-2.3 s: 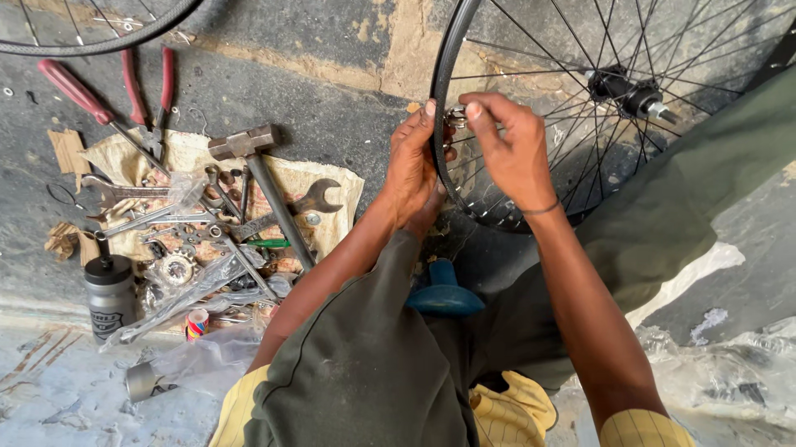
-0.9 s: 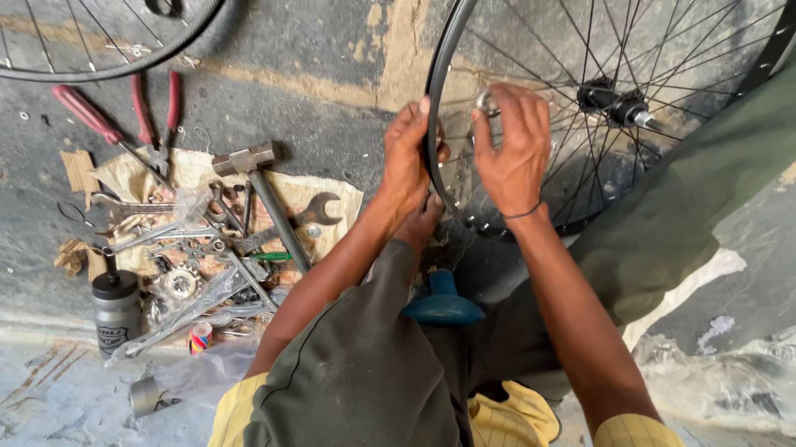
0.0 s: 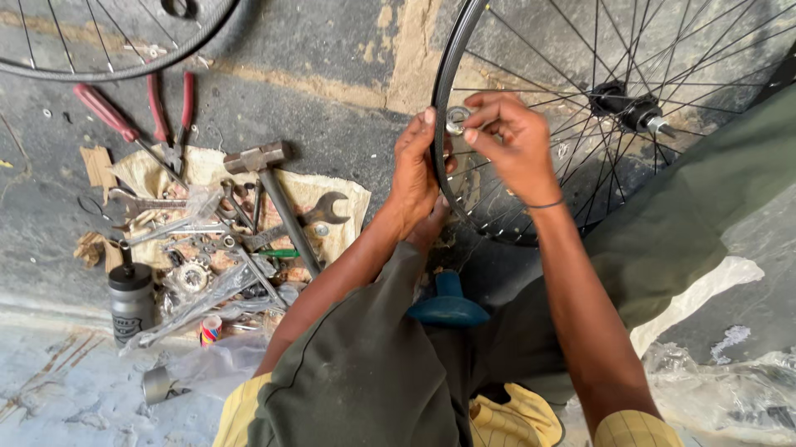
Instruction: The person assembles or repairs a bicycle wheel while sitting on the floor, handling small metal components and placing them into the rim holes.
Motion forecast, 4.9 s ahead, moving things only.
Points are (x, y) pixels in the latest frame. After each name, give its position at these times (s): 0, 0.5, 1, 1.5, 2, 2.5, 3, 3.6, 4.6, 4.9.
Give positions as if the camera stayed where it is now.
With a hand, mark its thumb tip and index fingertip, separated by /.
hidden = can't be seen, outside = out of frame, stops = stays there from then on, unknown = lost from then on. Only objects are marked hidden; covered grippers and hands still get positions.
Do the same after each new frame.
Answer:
right hand: (450, 145)/(459, 113) (472, 131)/(472, 95) (466, 131)/(471, 103) (453, 146)/(461, 110) (473, 134)/(475, 111) (459, 140)/(463, 117) (465, 134)/(465, 101) (466, 134)/(465, 100) (459, 126)/(467, 96) (457, 126)/(467, 105)

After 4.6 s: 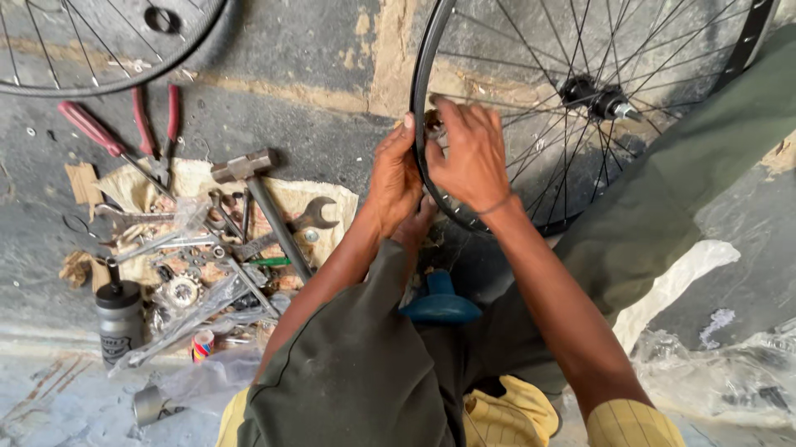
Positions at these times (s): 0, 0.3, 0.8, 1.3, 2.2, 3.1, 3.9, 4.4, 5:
right hand: (439, 135)/(445, 106) (437, 135)/(445, 115) (437, 151)/(443, 116) (440, 141)/(444, 125) (440, 137)/(447, 109) (433, 153)/(440, 116) (435, 138)/(441, 117) (437, 145)/(439, 116) (435, 145)/(440, 110)

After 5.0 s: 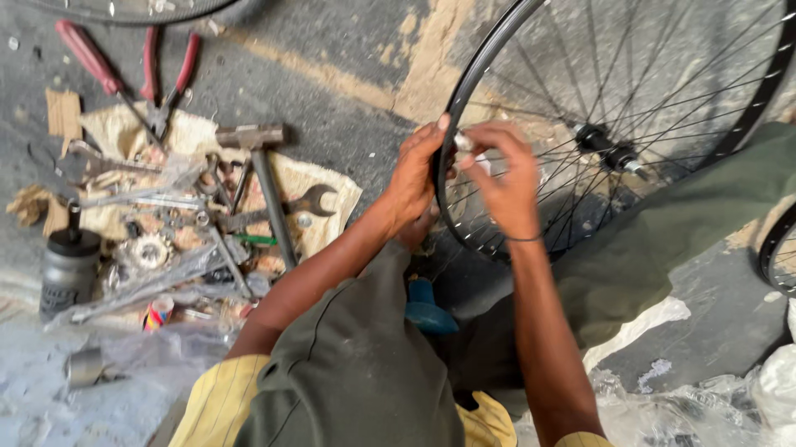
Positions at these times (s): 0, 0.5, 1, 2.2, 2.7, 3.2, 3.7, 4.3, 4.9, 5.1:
left hand: (441, 119)/(451, 136) (445, 98)/(443, 123) (435, 127)/(444, 135) (435, 125)/(449, 134) (436, 125)/(449, 134) (435, 96)/(451, 116) (434, 126)/(446, 139) (435, 122)/(452, 130) (438, 122)/(452, 128) (441, 125)/(454, 132)
right hand: (459, 159)/(473, 127) (458, 149)/(471, 148) (464, 149)/(470, 122) (468, 153)/(473, 132) (464, 154)/(470, 120) (457, 152)/(469, 139) (464, 152)/(476, 126) (469, 150)/(473, 118) (468, 151)/(477, 120) (474, 150)/(479, 124)

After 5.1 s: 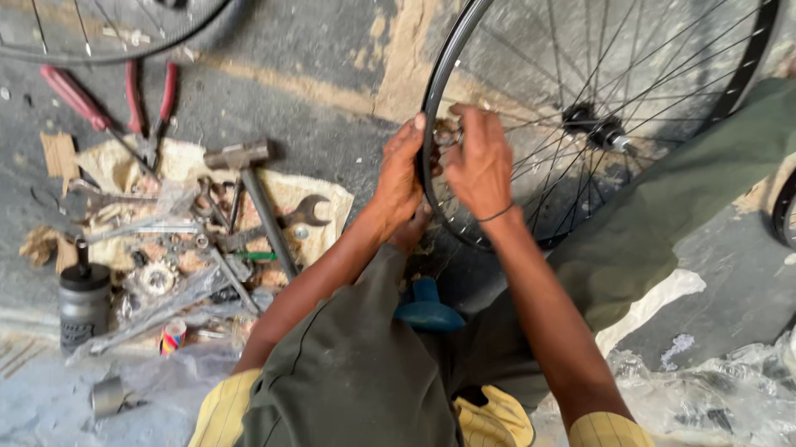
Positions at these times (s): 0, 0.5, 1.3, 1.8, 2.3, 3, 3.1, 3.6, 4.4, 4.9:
small round metal spoke wrench: (446, 130) (447, 129) (444, 137) (444, 127) (446, 128) (445, 129) (443, 133) (445, 131) (463, 135) (449, 131)
left hand: (422, 118)/(437, 123) (415, 109)/(431, 116) (415, 121)/(426, 133) (415, 121)/(432, 126) (418, 122)/(436, 121) (415, 121)/(433, 126) (416, 122)/(431, 126) (416, 124)/(429, 124) (414, 90)/(420, 110) (419, 118)/(436, 126)
right hand: (458, 140)/(460, 113) (441, 146)/(449, 110) (456, 139)/(456, 119) (447, 143)/(455, 112) (447, 157)/(454, 127) (447, 156)/(457, 118) (450, 143)/(453, 123) (444, 137)/(452, 113) (449, 150)/(456, 135) (451, 154)/(453, 113)

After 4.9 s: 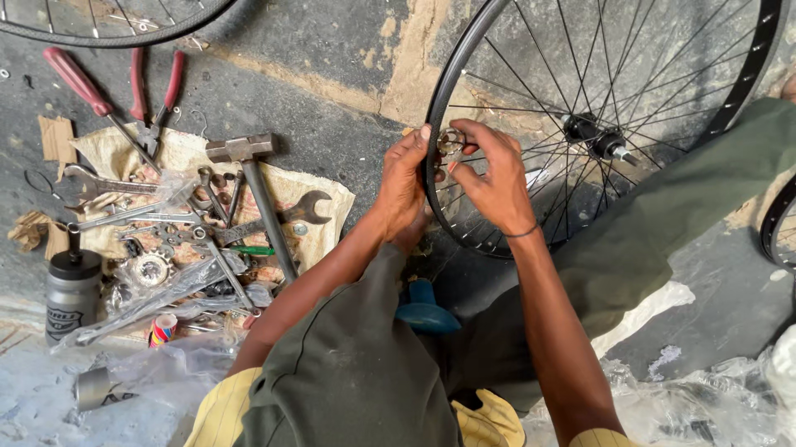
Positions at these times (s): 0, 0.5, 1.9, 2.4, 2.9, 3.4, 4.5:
black spoked bicycle wheel: (595, 137) (520, 147) (690, 308) (667, 275) (687, 315) (669, 273) (689, 296)
small round metal spoke wrench: (451, 142) (485, 137) (588, 280) (614, 263) (577, 253) (580, 226) (561, 262)
left hand: (423, 129)/(439, 138) (459, 106)/(454, 133) (631, 321)/(591, 274) (635, 262)/(578, 238) (664, 319)/(605, 276) (578, 290)/(514, 281) (594, 315)/(572, 266)
right hand: (453, 164)/(455, 124) (463, 155)/(478, 121) (569, 273)/(619, 272) (587, 263)/(661, 256) (560, 247)/(607, 248) (565, 249)/(587, 207) (533, 260)/(581, 239)

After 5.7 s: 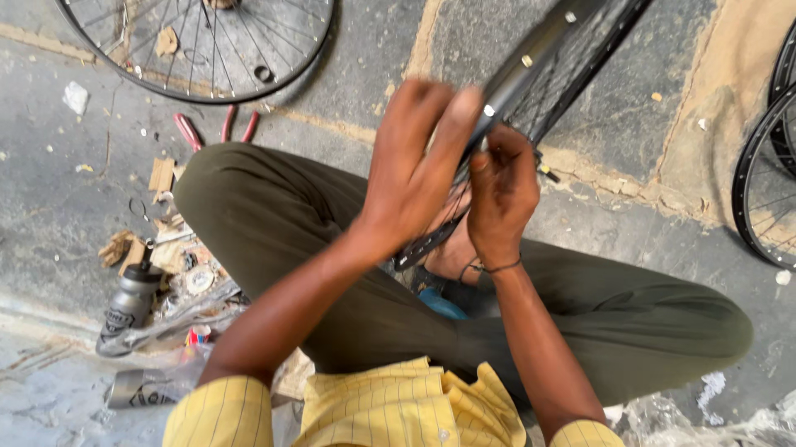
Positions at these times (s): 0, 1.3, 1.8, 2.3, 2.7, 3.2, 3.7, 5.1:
black spoked bicycle wheel: (516, 118) (526, 133) (535, 141) (524, 138) (528, 145) (524, 141) (535, 147) (527, 133)
small round metal spoke wrench: (483, 147) (464, 166) (473, 171) (467, 168) (479, 172) (481, 189) (483, 203) (460, 168)
left hand: (470, 102)/(462, 114) (450, 138)/(438, 138) (467, 145)/(455, 139) (456, 147)/(441, 150) (469, 157)/(468, 152) (420, 125)/(471, 153) (469, 185)/(442, 200) (440, 163)/(434, 157)
right hand: (479, 159)/(481, 137) (465, 170)/(470, 144) (459, 156)/(483, 150) (460, 187)/(471, 156) (458, 179)/(488, 168) (476, 187)/(494, 175) (485, 195)/(490, 171) (441, 176)/(468, 175)

